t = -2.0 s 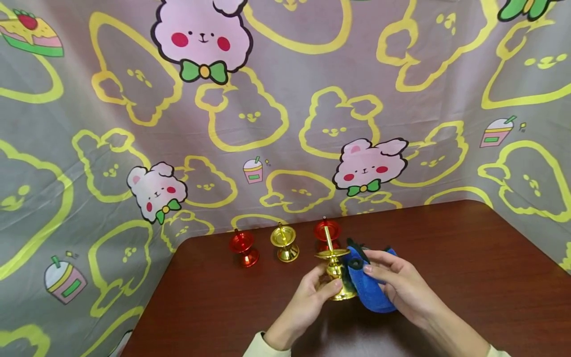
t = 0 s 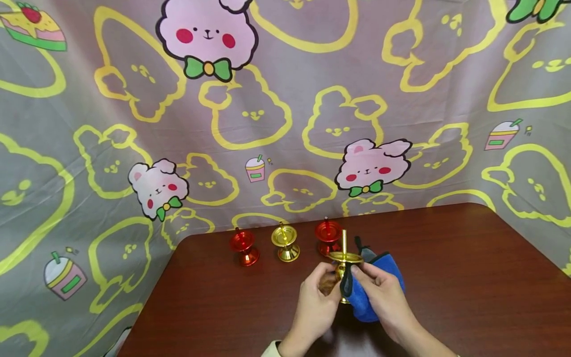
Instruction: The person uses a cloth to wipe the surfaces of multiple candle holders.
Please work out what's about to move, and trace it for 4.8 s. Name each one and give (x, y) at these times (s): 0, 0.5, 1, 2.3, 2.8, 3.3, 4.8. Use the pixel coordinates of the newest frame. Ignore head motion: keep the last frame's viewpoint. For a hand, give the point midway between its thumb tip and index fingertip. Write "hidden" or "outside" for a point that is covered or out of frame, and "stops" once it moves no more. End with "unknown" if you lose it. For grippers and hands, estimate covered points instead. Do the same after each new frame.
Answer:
gold candle holder: (344, 269) (345, 267) (351, 264) (354, 262) (358, 264) (363, 276) (362, 260)
blue cloth with black trim: (373, 284) (372, 285) (365, 285) (367, 279) (359, 278) (355, 280) (356, 274)
left hand: (346, 278) (341, 282) (341, 276) (359, 286) (345, 284) (348, 294) (359, 286)
right hand: (351, 265) (347, 268) (356, 260) (353, 258) (359, 259) (365, 270) (363, 256)

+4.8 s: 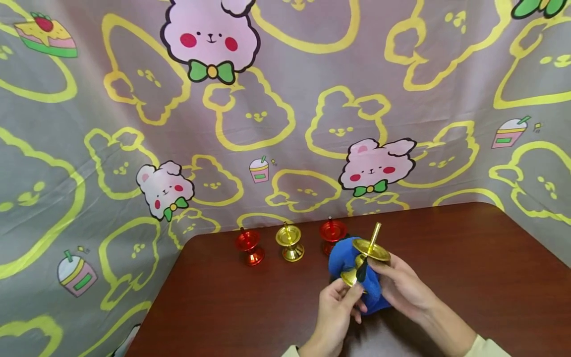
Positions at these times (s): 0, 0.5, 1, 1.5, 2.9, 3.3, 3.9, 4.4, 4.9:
gold candle holder: (365, 261) (375, 279) (369, 274) (367, 268) (370, 271) (365, 268) (369, 259) (374, 256) (374, 251)
blue cloth with black trim: (360, 275) (362, 282) (359, 279) (362, 278) (364, 277) (368, 279) (367, 276) (371, 276) (376, 278)
left hand: (362, 287) (360, 296) (356, 292) (357, 289) (353, 289) (357, 289) (366, 282) (365, 276) (373, 264)
right hand: (366, 257) (376, 274) (371, 269) (367, 262) (371, 263) (365, 263) (371, 257) (377, 254) (378, 249)

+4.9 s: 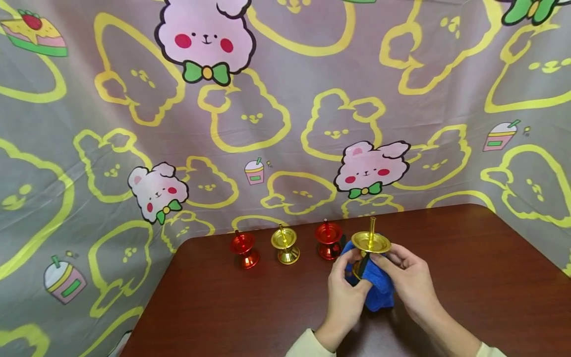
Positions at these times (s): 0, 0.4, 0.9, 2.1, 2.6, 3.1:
gold candle holder: (368, 253) (371, 254) (378, 252) (372, 236) (371, 235) hidden
blue cloth with black trim: (371, 280) (378, 281) (396, 267) (452, 244) (446, 248) hidden
left hand: (368, 266) (378, 265) (382, 255) (374, 238) (372, 238) unknown
right hand: (373, 251) (381, 250) (405, 235) (464, 212) (446, 243) unknown

